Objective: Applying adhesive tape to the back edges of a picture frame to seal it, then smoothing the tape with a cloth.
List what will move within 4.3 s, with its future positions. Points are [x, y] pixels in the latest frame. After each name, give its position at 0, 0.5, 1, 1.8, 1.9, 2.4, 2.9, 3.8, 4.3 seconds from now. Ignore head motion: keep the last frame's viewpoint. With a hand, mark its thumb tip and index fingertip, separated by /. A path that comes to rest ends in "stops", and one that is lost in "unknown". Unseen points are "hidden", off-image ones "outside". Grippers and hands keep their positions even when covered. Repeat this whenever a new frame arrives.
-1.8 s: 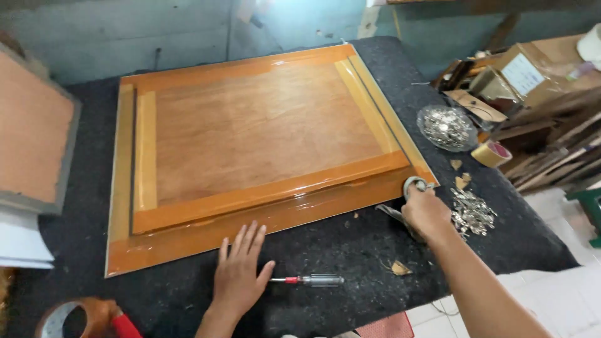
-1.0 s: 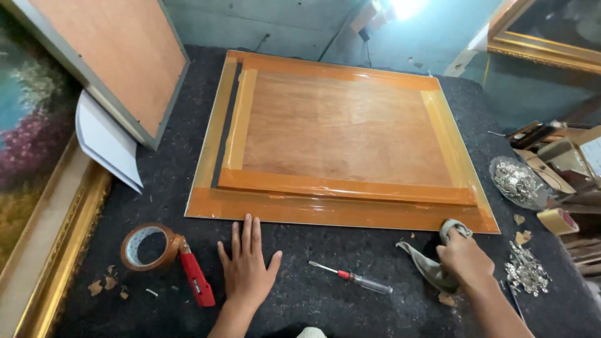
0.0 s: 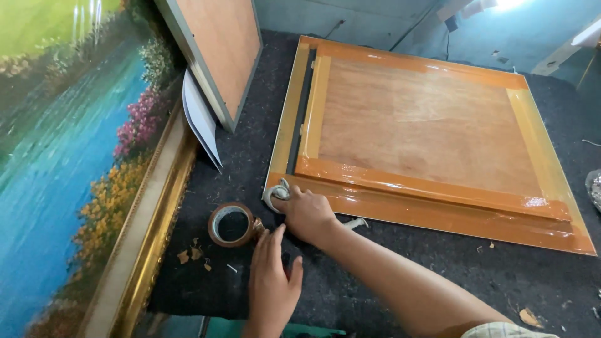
wooden picture frame with taped back: [418, 136] [418, 136] [418, 136] [420, 138] [422, 138] [413, 137] [432, 149] [564, 224] [497, 164]
gray cloth: [281, 194] [466, 272] [574, 287] stops
left hand: [299, 257]/[283, 225] [356, 263]/[349, 233] [482, 247]/[473, 244] [474, 231]/[469, 230] [478, 229]/[474, 231] [462, 211]/[457, 207] [506, 227]/[490, 239] [417, 220]/[422, 220] [345, 181]/[380, 184]
right hand: [284, 212]/[271, 200] [460, 262]/[459, 254] [574, 251]/[570, 262] [577, 194]/[580, 205] [586, 193]/[569, 208] outside/[570, 188] outside/[598, 203] outside outside

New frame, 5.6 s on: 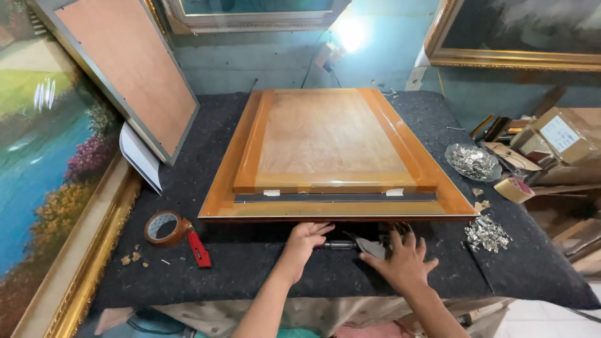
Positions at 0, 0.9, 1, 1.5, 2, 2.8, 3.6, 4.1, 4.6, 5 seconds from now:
wooden picture frame with taped back: [329, 150] [319, 166] [319, 166] [326, 161] stops
gray cloth: [377, 246] [453, 291] [461, 289] [461, 230] [443, 175] [450, 188] stops
screwdriver with clear and red handle: [333, 245] [461, 224] [476, 218] [482, 179] [425, 167] stops
brown packing tape roll: [165, 228] [165, 228] [165, 228] [165, 228] [165, 228] [165, 228] [188, 221] [278, 208] [339, 213] [329, 213]
left hand: [324, 240]/[332, 226] [320, 249]/[329, 264] [339, 245]/[341, 267] [382, 217]/[386, 223] [376, 196]/[379, 201] [187, 240]/[191, 240] [186, 235]/[190, 228] [269, 221]/[271, 218] [340, 223]/[334, 210] [339, 229]/[328, 224]
right hand: [360, 254]/[391, 231] [461, 227]/[456, 254] [476, 225]/[461, 244] [479, 182]/[472, 189] [430, 177]/[437, 168] [288, 205]/[283, 196] [222, 226]/[224, 216] [292, 221]/[299, 214] [411, 213]/[412, 218] [428, 224]/[429, 218]

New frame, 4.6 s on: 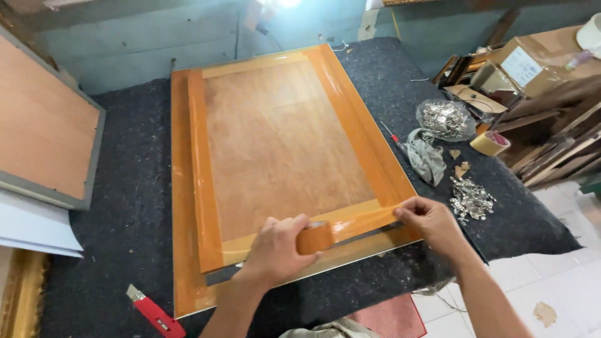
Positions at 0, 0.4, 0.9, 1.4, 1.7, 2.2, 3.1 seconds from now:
brown packing tape roll: [314, 238] [301, 235] [310, 257] [315, 257] [316, 257] [316, 259] [235, 285]
left hand: [319, 254]/[308, 236] [318, 255]/[304, 256] [333, 273]/[322, 254] [337, 271]/[329, 252] [338, 271]/[329, 252] [337, 273]/[328, 260] [243, 312]/[236, 303]
right hand: [395, 211]/[396, 216] [411, 211]/[411, 202] [419, 211]/[421, 192] [417, 212]/[421, 193] [414, 207]/[418, 190] [409, 204]/[412, 188] [402, 226]/[412, 202]

